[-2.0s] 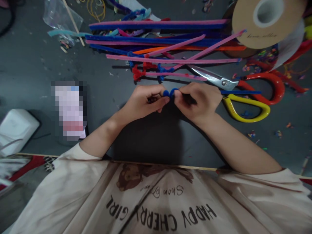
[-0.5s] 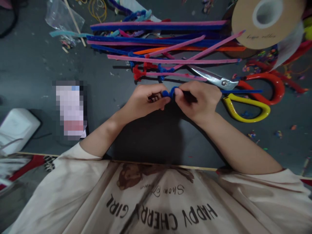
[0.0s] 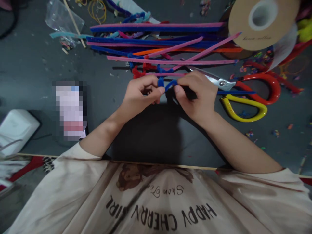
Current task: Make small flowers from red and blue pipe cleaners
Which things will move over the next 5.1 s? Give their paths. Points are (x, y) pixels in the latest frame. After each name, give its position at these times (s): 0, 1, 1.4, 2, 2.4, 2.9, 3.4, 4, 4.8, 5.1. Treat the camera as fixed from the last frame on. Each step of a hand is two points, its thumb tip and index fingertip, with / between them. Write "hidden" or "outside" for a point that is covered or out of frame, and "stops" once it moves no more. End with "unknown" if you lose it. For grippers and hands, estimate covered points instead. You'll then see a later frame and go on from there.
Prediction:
left hand: (168, 89)/(159, 95) (168, 83)/(157, 92) (163, 86)/(157, 95) (165, 85)/(156, 96) (167, 85)/(159, 97) (164, 84)/(159, 94) (161, 82)/(159, 88) (165, 90)/(159, 99) (167, 93)/(162, 101) (160, 87)/(158, 96)
right hand: (176, 85)/(172, 90) (167, 91)/(164, 82) (167, 97)/(162, 89) (168, 98)/(163, 93) (169, 96)/(164, 93) (172, 91)/(165, 90) (169, 92)/(164, 85) (168, 93)/(167, 96) (170, 88)/(174, 99) (168, 95)/(166, 84)

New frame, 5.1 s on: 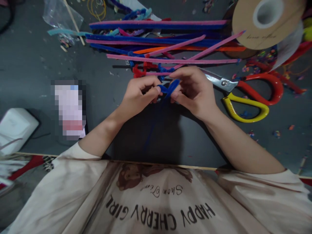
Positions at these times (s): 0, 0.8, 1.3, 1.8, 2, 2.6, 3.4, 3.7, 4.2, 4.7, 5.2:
blue pipe cleaner: (168, 90) (167, 89) (168, 92) (164, 94) (165, 88) (171, 92) (163, 99) (165, 87) (170, 93) (168, 92) (169, 95)
left hand: (160, 88)/(159, 96) (168, 93)/(162, 99) (165, 96)/(159, 102) (171, 100)/(162, 106) (168, 90)/(157, 98) (165, 95)/(161, 99) (165, 109)/(162, 111) (168, 91)/(157, 97) (162, 98)/(159, 104) (170, 98)/(162, 101) (167, 88)/(160, 102)
right hand: (169, 95)/(167, 84) (168, 94)/(169, 92) (168, 98)/(167, 99) (170, 103)/(163, 103) (168, 92)/(169, 90) (168, 94)/(171, 94) (170, 109)/(162, 113) (167, 96)/(167, 91) (169, 90)/(171, 96) (174, 90)/(170, 96) (173, 88)/(172, 96)

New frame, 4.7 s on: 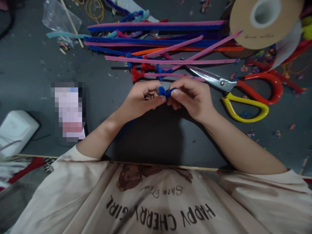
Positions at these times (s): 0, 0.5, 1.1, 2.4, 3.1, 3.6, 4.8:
blue pipe cleaner: (166, 93) (167, 96) (168, 89) (163, 98) (161, 90) (159, 90) (168, 94)
left hand: (168, 99)/(160, 102) (165, 89)/(158, 103) (159, 87)/(157, 98) (162, 90)/(153, 101) (161, 84)/(157, 94) (164, 87)/(152, 96) (173, 101)/(160, 107)
right hand: (172, 90)/(168, 97) (171, 89)/(170, 97) (170, 87)/(173, 94) (162, 100)/(168, 104) (161, 99)/(166, 106) (160, 106)/(167, 107) (174, 96)/(168, 92)

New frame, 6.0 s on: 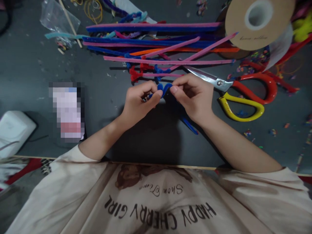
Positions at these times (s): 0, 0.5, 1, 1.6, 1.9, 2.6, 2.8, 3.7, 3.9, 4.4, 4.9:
blue pipe cleaner: (164, 90) (164, 91) (164, 96) (164, 96) (162, 96) (164, 91) (164, 93) (162, 96) (162, 99) (166, 95) (165, 93)
left hand: (164, 91)/(154, 102) (167, 91)/(151, 102) (167, 93)/(153, 105) (168, 94)/(156, 102) (164, 88)/(151, 99) (168, 93)/(160, 102) (167, 95)/(157, 105) (165, 101)/(159, 110) (164, 103)/(158, 110) (161, 98)/(158, 100) (166, 98)/(157, 107)
right hand: (170, 86)/(169, 93) (167, 92)/(163, 87) (167, 99)/(163, 94) (166, 100)/(162, 94) (167, 98)/(165, 93) (168, 91)/(168, 90) (165, 95)/(167, 96) (167, 103)/(161, 104) (168, 106)/(160, 104) (164, 94)/(167, 94) (165, 95)/(165, 98)

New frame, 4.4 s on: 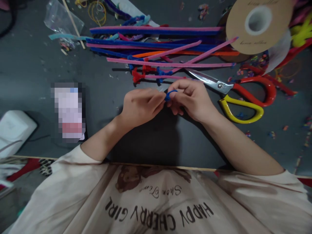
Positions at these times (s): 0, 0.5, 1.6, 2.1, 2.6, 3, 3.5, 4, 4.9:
blue pipe cleaner: (168, 97) (167, 95) (169, 93) (167, 94) (170, 90) (169, 93) (169, 97) (167, 95) (162, 102)
left hand: (163, 100)/(160, 102) (168, 99)/(158, 108) (163, 100)/(160, 104) (169, 96)/(161, 105) (168, 93)/(160, 104) (164, 95)/(156, 104) (164, 93)/(154, 105) (165, 92)/(153, 107) (164, 93)/(149, 105)
right hand: (166, 96)/(169, 95) (167, 97)/(167, 100) (168, 91)/(170, 96) (174, 94)/(169, 97) (173, 88)/(173, 95) (168, 96)/(175, 104) (164, 104)/(174, 108) (165, 98)/(172, 104) (161, 108)/(168, 111)

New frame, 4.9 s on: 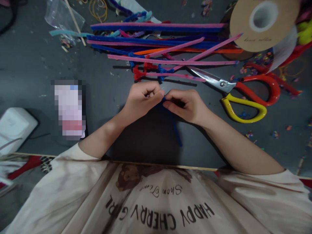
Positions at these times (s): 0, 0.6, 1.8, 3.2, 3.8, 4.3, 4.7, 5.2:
blue pipe cleaner: (163, 100) (161, 93) (165, 94) (169, 96) (165, 85) (166, 91) (164, 99) (163, 96)
left hand: (165, 91)/(150, 103) (162, 77)/(155, 91) (164, 93)/(156, 100) (172, 101)/(159, 107) (163, 83)/(156, 94) (167, 87)/(160, 98) (165, 87)/(159, 95) (162, 84)/(155, 93)
right hand: (162, 106)/(170, 109) (163, 102)/(169, 107) (169, 97)/(173, 91) (174, 93)/(179, 104) (173, 83)/(171, 86) (168, 97)/(165, 88) (166, 102)/(165, 97) (169, 97)/(168, 91)

